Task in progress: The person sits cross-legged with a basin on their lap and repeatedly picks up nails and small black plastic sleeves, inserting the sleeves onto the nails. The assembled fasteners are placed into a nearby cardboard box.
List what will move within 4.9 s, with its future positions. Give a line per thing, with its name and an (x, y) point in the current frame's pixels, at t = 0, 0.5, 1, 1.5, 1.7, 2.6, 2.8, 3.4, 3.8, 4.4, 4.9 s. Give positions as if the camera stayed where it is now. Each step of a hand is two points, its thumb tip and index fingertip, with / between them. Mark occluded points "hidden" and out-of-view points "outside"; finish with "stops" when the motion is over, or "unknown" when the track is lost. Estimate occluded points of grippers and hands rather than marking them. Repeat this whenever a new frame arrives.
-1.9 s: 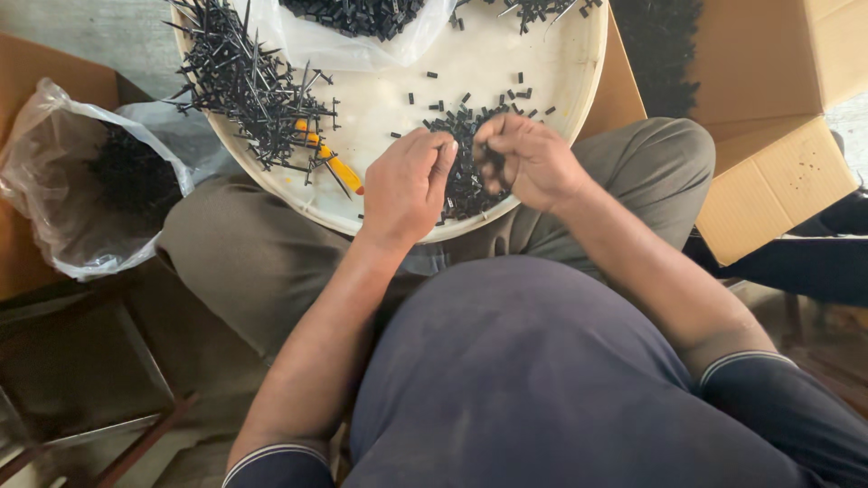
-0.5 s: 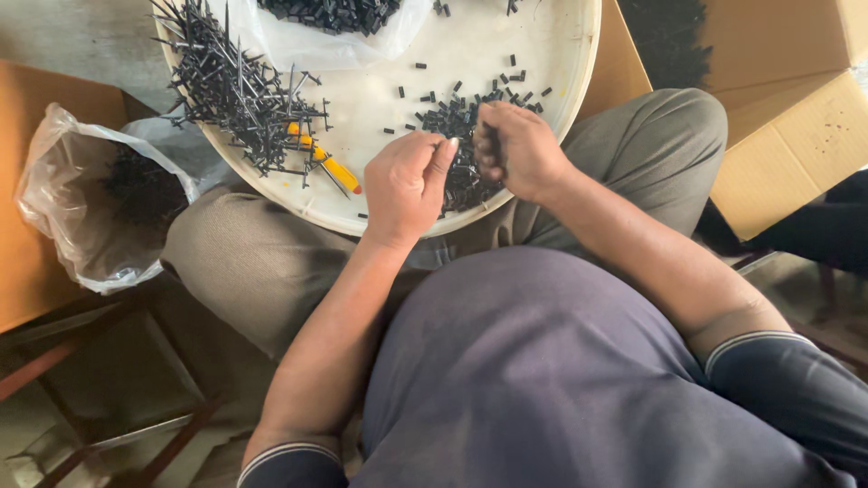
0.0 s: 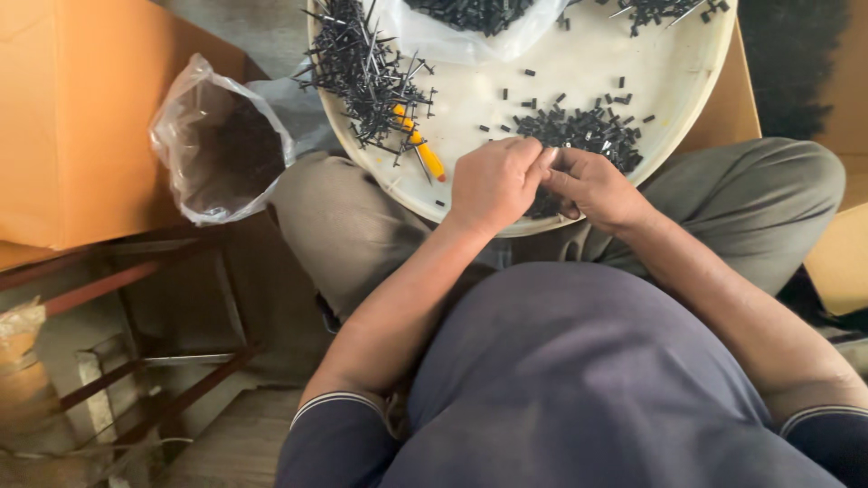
black plastic sprue with sleeves: (547, 153) (416, 107) hidden hidden hidden hidden hidden hidden hidden hidden hidden
black plastic sprue with sleeves: hidden hidden (670, 3) (659, 60) (556, 155) (548, 156) (545, 157) (498, 134) (540, 155) (520, 172) (422, 135)
left hand: (551, 153)/(530, 169) (425, 125)/(411, 144) (494, 146)/(477, 132) (532, 150)/(514, 138) (536, 158)/(523, 143) (554, 164)/(548, 158) (546, 160)/(537, 155) (521, 135)/(506, 156) (549, 156)/(532, 165) (525, 158)/(502, 177) (436, 139)/(420, 126)
right hand: (547, 174)/(544, 176) (592, 146)/(600, 147) (676, 49)/(699, 8) (655, 82)/(668, 60) (582, 179)/(578, 157) (576, 137)/(564, 147) (553, 158)/(552, 167) (576, 153)/(567, 151) (546, 149)/(548, 167) (526, 189)/(539, 188) (674, 82)/(663, 77)

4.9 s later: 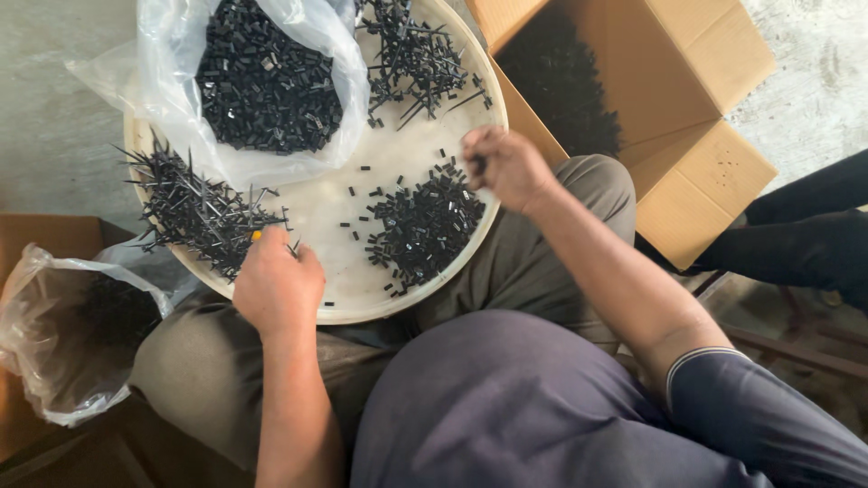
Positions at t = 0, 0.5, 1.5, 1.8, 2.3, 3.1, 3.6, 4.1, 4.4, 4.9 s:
black plastic sprue with sleeves: (469, 96) (472, 128) (411, 227) (409, 235) (379, 224) (362, 223) (401, 228) (406, 232) (356, 236) (217, 239)
left hand: (308, 247)/(288, 241) (395, 232)/(376, 210) (412, 237)/(404, 236) (409, 238)/(402, 234) (388, 223)/(384, 237) (382, 219)/(381, 236) (405, 229)/(397, 237) (402, 235)/(387, 250) (360, 229)/(361, 254) (243, 263)/(215, 250)
right hand: (481, 144)/(472, 142) (472, 133)/(487, 128) (413, 208)/(423, 229) (430, 199)/(432, 216) (410, 245)/(424, 239) (427, 216)/(427, 221) (413, 207)/(422, 224) (409, 237)/(416, 244) (403, 262)/(412, 254) (409, 205)/(403, 182)

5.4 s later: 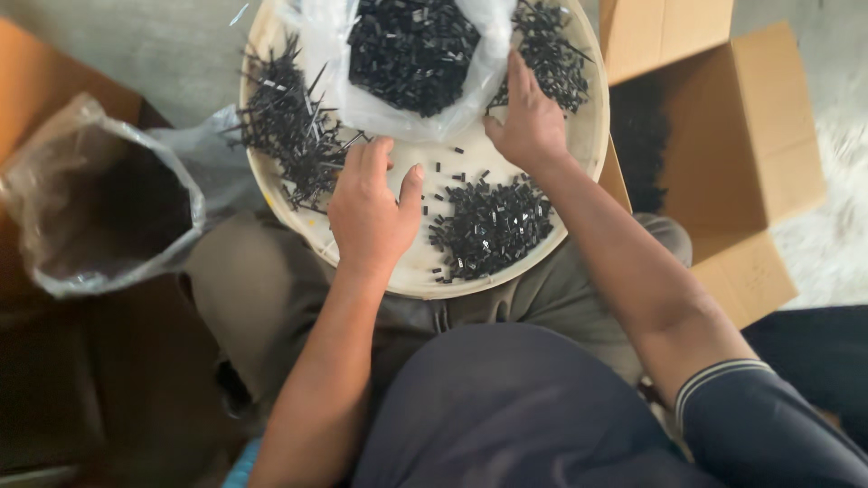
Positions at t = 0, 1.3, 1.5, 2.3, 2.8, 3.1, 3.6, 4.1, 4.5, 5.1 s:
black plastic sprue with sleeves: hidden (531, 152) (532, 151) (540, 155) (540, 153) (533, 170) (509, 190) (515, 204) (499, 206) (512, 213)
black plastic sprue with sleeves: hidden hidden hidden (535, 154) (538, 148) (526, 148) (505, 149) stops
left hand: (419, 174)/(393, 146) (534, 144)/(516, 142) (532, 142)/(521, 155) (543, 155)/(532, 151) (541, 152)/(531, 147) (536, 180)/(530, 172) (506, 193)/(501, 193) (512, 209)/(507, 205) (508, 204)/(500, 200) (515, 213)/(503, 213)
right hand: (486, 120)/(521, 46) (550, 183)/(573, 129) (548, 174)/(568, 134) (544, 167)/(539, 160) (553, 163)/(556, 149) (540, 184)/(535, 162) (545, 209)/(540, 184) (537, 174)/(526, 188) (501, 216)/(501, 216) (513, 224)/(513, 220)

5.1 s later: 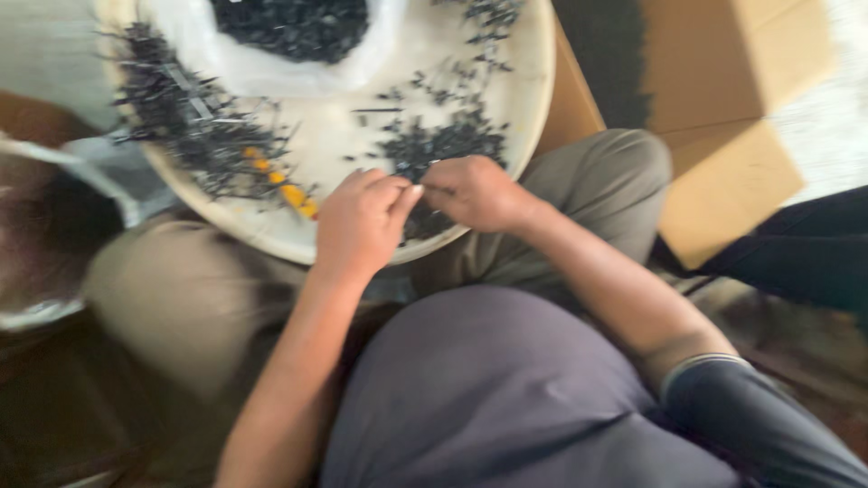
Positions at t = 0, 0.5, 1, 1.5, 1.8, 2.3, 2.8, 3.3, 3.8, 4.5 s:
black plastic sprue with sleeves: (419, 184) (424, 158) (405, 172) (410, 178) (421, 177) (413, 180) (277, 193) hidden hidden hidden
black plastic sprue with sleeves: (384, 108) (384, 108) (384, 108) (384, 108) (384, 108) (384, 108) (384, 108) (362, 116) (360, 158) (403, 205)
left hand: (415, 186)/(404, 188) (407, 164)/(404, 169) (396, 166)/(390, 172) (404, 167)/(392, 184) (420, 182)/(406, 193) (407, 176)/(389, 193) (308, 175)/(313, 200) (335, 145)/(330, 113) (339, 170)/(334, 167) (403, 209)/(394, 197)
right hand: (426, 196)/(428, 190) (460, 155)/(447, 151) (443, 169)/(426, 182) (429, 195)/(423, 181) (422, 175)/(430, 188) (428, 181)/(422, 193) (405, 207)/(415, 207) (406, 172)/(394, 169) (395, 185)/(399, 162) (411, 208)/(406, 194)

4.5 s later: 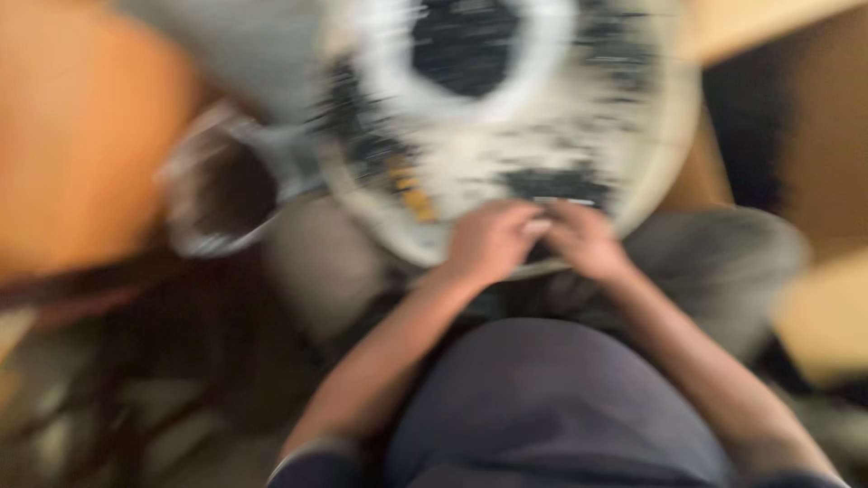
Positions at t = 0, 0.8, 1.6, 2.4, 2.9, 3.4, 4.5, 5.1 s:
black plastic sprue with sleeves: (545, 217) (555, 204) (562, 192) (543, 176) (567, 198) (549, 197) (513, 180) hidden
left hand: (544, 221)/(537, 208) (549, 210)/(545, 204) (551, 190)/(540, 190) (545, 177)/(538, 188) (554, 208)/(551, 208) (540, 200)/(539, 200) (519, 177)/(504, 203) (558, 164)/(544, 118)
right hand: (543, 222)/(542, 208) (582, 181)/(576, 195) (543, 209)/(548, 211) (602, 183)/(600, 190) (568, 189)/(556, 202) (567, 194)/(559, 194) (556, 216)/(567, 217) (603, 175)/(586, 185)

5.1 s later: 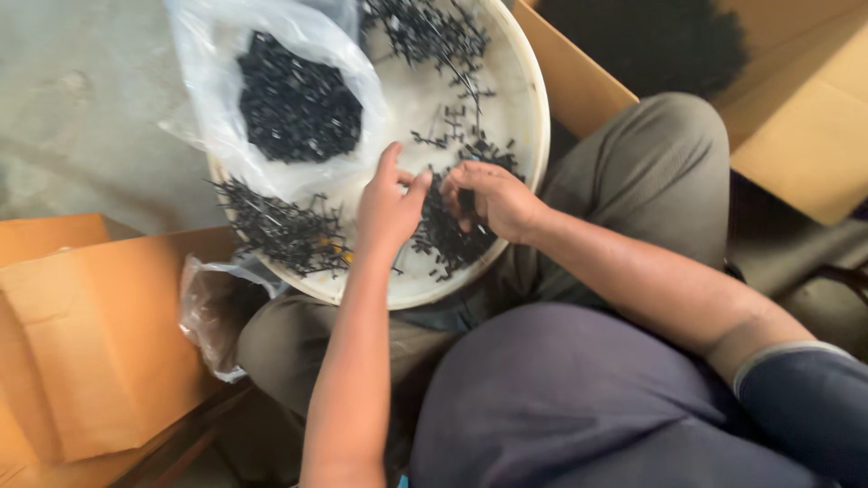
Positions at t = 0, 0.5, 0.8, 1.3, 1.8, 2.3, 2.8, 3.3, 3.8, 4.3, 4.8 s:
black plastic sprue with sleeves: (430, 137) (406, 164) (425, 206) (441, 212) (448, 209) (434, 213) (418, 199) (426, 205) (425, 202) (460, 213) (433, 210)
left hand: (426, 180)/(396, 147) (397, 170)/(396, 168) (425, 207)/(416, 199) (436, 216)/(438, 218) (434, 218)/(430, 218) (422, 217)/(417, 219) (423, 199)/(425, 213) (433, 201)/(440, 212) (433, 203)/(433, 221) (449, 217)/(441, 223) (433, 214)/(424, 221)
right hand: (457, 171)/(451, 187) (454, 168)/(444, 184) (433, 201)/(440, 207) (458, 212)/(462, 211) (457, 172)/(464, 191) (457, 195)/(464, 211) (452, 207)/(467, 204) (454, 199)/(472, 199) (461, 212)/(460, 204) (472, 169)/(479, 185) (452, 218)/(467, 226)

